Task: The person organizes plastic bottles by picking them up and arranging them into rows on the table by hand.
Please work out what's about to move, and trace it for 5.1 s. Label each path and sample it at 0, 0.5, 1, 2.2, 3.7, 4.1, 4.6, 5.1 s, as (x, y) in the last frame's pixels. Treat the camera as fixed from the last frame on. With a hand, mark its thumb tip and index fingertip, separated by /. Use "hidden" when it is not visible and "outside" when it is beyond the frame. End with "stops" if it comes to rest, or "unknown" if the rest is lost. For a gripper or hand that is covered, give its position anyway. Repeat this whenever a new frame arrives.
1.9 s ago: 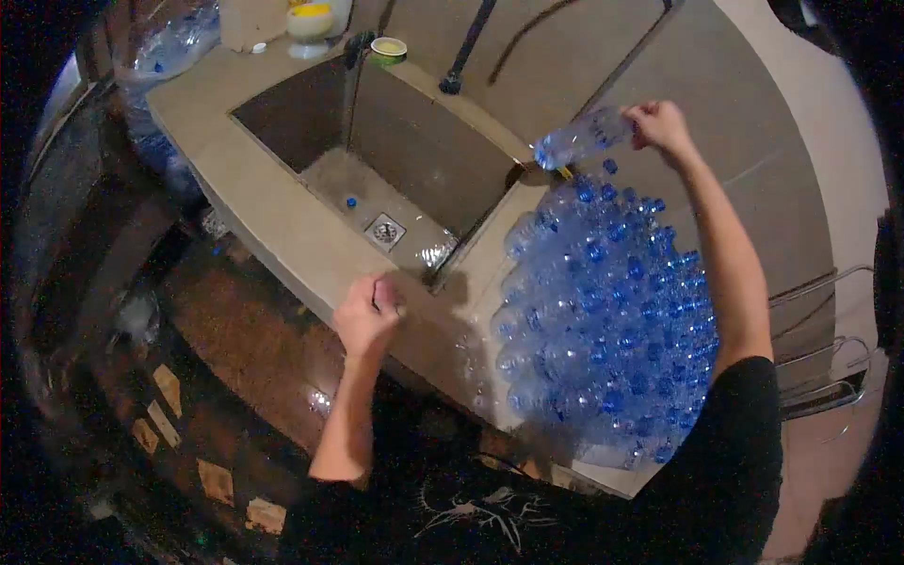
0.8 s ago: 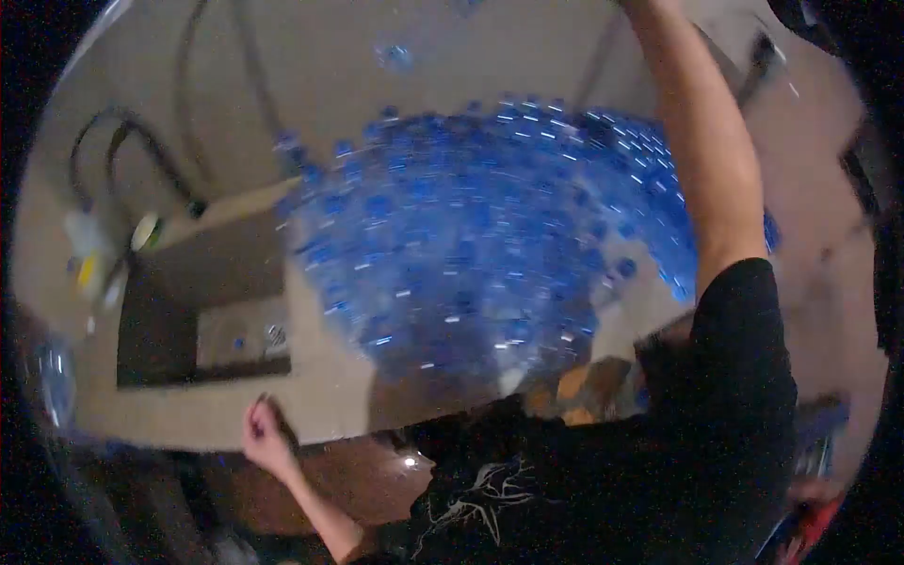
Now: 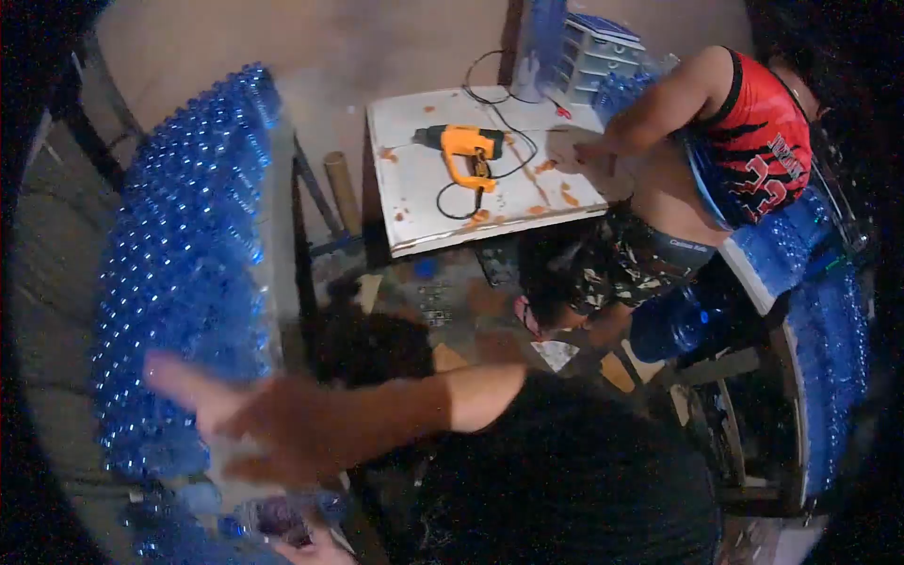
clear blue plastic bottle: (287, 514) (281, 511) (226, 535) (216, 532) (215, 529) (214, 530) (214, 534) (178, 493)
clear blue plastic bottle: hidden hidden (170, 504) (175, 496) (175, 497) (174, 498) (173, 500) (199, 482)
left hand: (295, 516)/(261, 517) (266, 525)/(236, 540) (242, 525)/(228, 549) (228, 520)/(226, 552) (230, 520)/(227, 548) (229, 521)/(226, 549) (227, 522)/(225, 548) (201, 488)/(188, 508)
right hand: (259, 409)/(225, 344) (598, 61)/(609, 65) (257, 500)/(227, 474) (212, 503)/(178, 471) (211, 500)/(178, 471) (210, 503)/(178, 472) (208, 506)/(179, 470) (237, 489)/(205, 454)

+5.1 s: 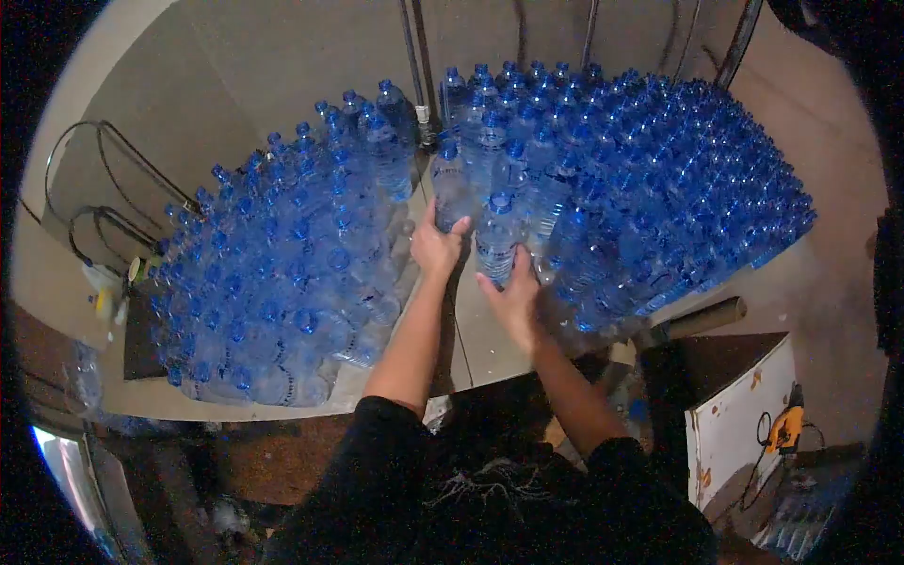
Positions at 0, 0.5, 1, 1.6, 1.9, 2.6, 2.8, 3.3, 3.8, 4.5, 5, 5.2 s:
clear blue plastic bottle: (499, 240) (491, 239) (325, 133) (167, 184) (196, 198) hidden hidden hidden hidden hidden hidden hidden
clear blue plastic bottle: hidden hidden hidden hidden hidden hidden hidden hidden hidden (426, 338) (426, 254) (417, 254)
left hand: (467, 223)/(434, 198) (464, 264)/(430, 240) (228, 473)/(224, 452) (175, 377)/(172, 373) (178, 374)/(175, 370) (191, 321)/(181, 290) (219, 346)/(210, 306) (281, 438)/(270, 394) (299, 498)/(279, 455) (447, 366)/(410, 327) (443, 276)/(394, 259) (445, 272)/(391, 258)
right hand: (483, 277)/(521, 243) (487, 208)/(509, 183) (295, 44)/(324, 18) (149, 161)/(162, 150) (181, 181)/(192, 166) (118, 287)/(130, 269) (181, 402)/(194, 391) (508, 555)/(507, 539) (597, 510)/(600, 503) (459, 271)/(483, 245) (472, 211)/(462, 207) (449, 228)/(479, 198)

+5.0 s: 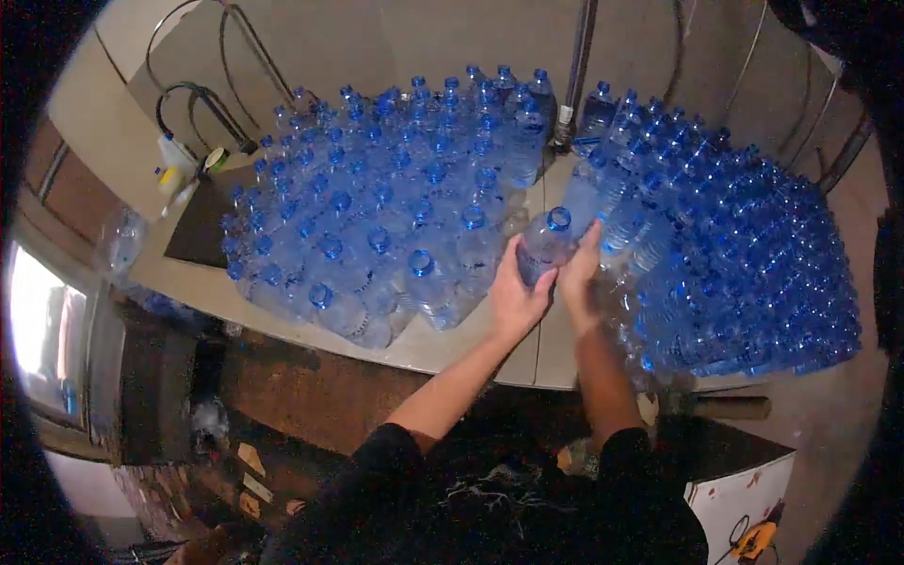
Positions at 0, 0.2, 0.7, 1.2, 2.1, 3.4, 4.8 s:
clear blue plastic bottle: (545, 246) (536, 241) (540, 233) (540, 230) (541, 229) (543, 227) hidden
left hand: (554, 271)/(512, 238) (555, 268)/(508, 237) (549, 268)/(512, 234) (545, 267)/(510, 234) (547, 267)/(510, 232) (549, 264)/(513, 229) (604, 266)/(597, 236)
right hand: (592, 222)/(580, 215) (563, 230)/(600, 213) (563, 230)/(603, 213) (561, 230)/(602, 213) (563, 232)/(600, 215) (563, 228)/(600, 210) (635, 283)/(657, 262)

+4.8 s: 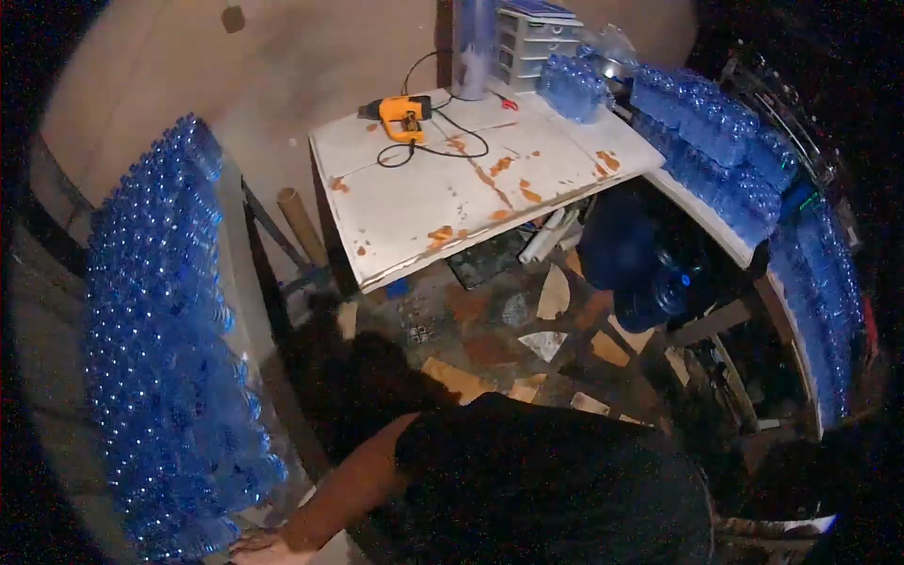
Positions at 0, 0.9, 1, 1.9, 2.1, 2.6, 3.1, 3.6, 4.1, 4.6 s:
left hand: (253, 538)/(239, 548) outside outside unknown
right hand: (243, 538)/(216, 526) outside unknown

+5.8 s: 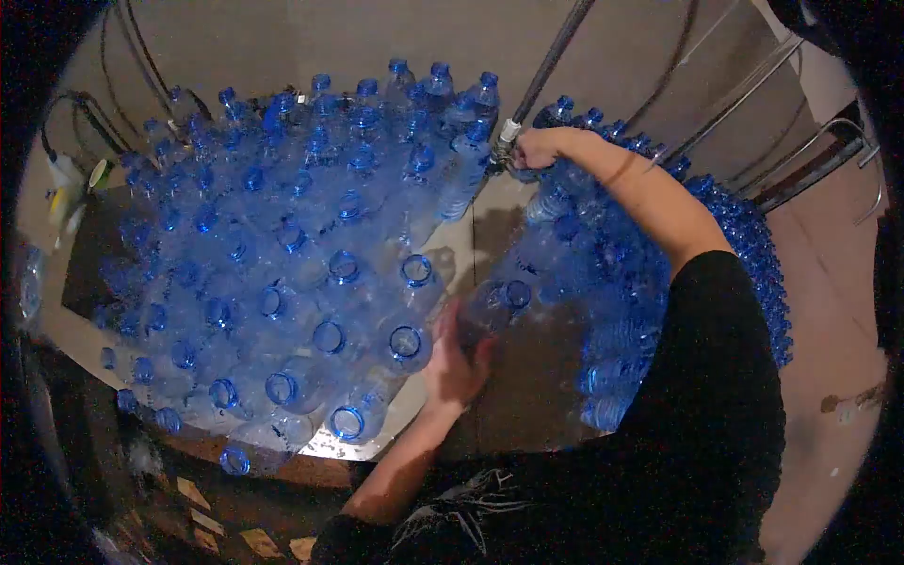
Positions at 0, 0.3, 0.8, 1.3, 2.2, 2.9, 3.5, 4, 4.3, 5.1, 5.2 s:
clear blue plastic bottle: (541, 254) (541, 254) (541, 254) (541, 254) (539, 265) (579, 362) (538, 352) (93, 100) (111, 237) (141, 211) (141, 214)
clear blue plastic bottle: (493, 308) (492, 311) (496, 308) (486, 302) (484, 294) (525, 249) (527, 262) stops
clear blue plastic bottle: hidden hidden hidden hidden hidden hidden hidden hidden hidden (91, 184) (59, 172)
left hand: (488, 338)/(454, 301) (485, 344)/(449, 302) (483, 345)/(448, 306) (488, 341)/(449, 305) (498, 334)/(456, 299) (526, 299)/(493, 260) (338, 528)/(341, 509) (84, 338)/(81, 321) (129, 270)/(116, 244) (152, 251)/(139, 231) (145, 256)/(132, 237)
right hand: (523, 164)/(521, 164) (528, 165)/(527, 165) (524, 166)/(526, 165) (645, 83)/(638, 76) (502, 308)/(547, 289) (561, 384)/(606, 359) (586, 305)/(612, 298) unknown

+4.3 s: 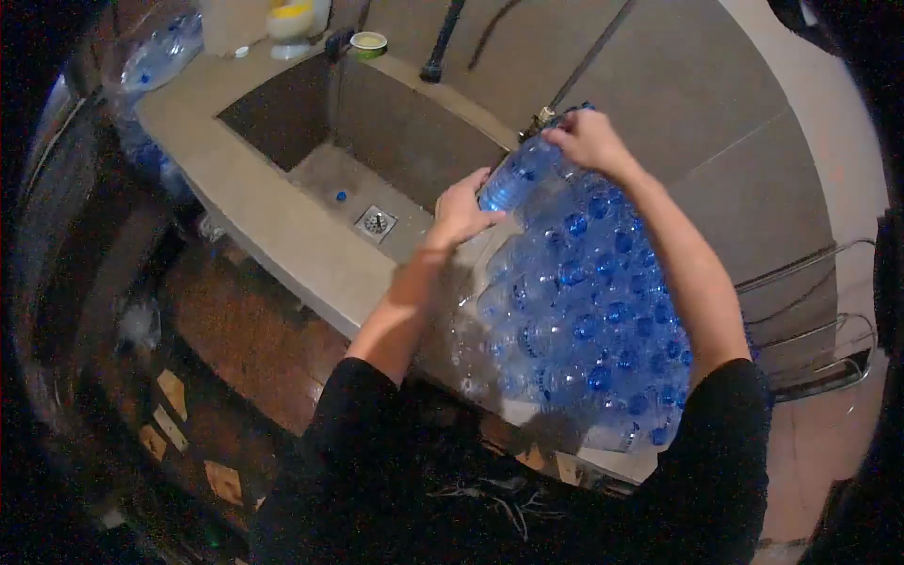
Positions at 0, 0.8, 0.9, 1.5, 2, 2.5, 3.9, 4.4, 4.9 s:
clear blue plastic bottle: (694, 376) (694, 376) (694, 376) (694, 376) (699, 371) (695, 366) (683, 403) (707, 421) (697, 418)
clear blue plastic bottle: hidden (641, 170) (699, 177) (749, 470) (705, 423) (699, 412) (709, 390) (711, 382) (710, 391)
left hand: (502, 213)/(490, 172) (519, 216)/(506, 182) (511, 212)/(497, 179) (688, 499)/(713, 458) (682, 427)/(687, 402) (677, 418)/(675, 391) (686, 398)/(686, 373) (685, 391)/(688, 367) (716, 528)/(725, 523)
right hand: (546, 133)/(565, 137) (676, 147)/(681, 143) (751, 172)/(752, 168) (757, 457)/(764, 449) (687, 393)/(706, 393) (676, 387)/(696, 389) (670, 412)/(692, 414) (718, 426)/(731, 422) (724, 406)/(729, 405)

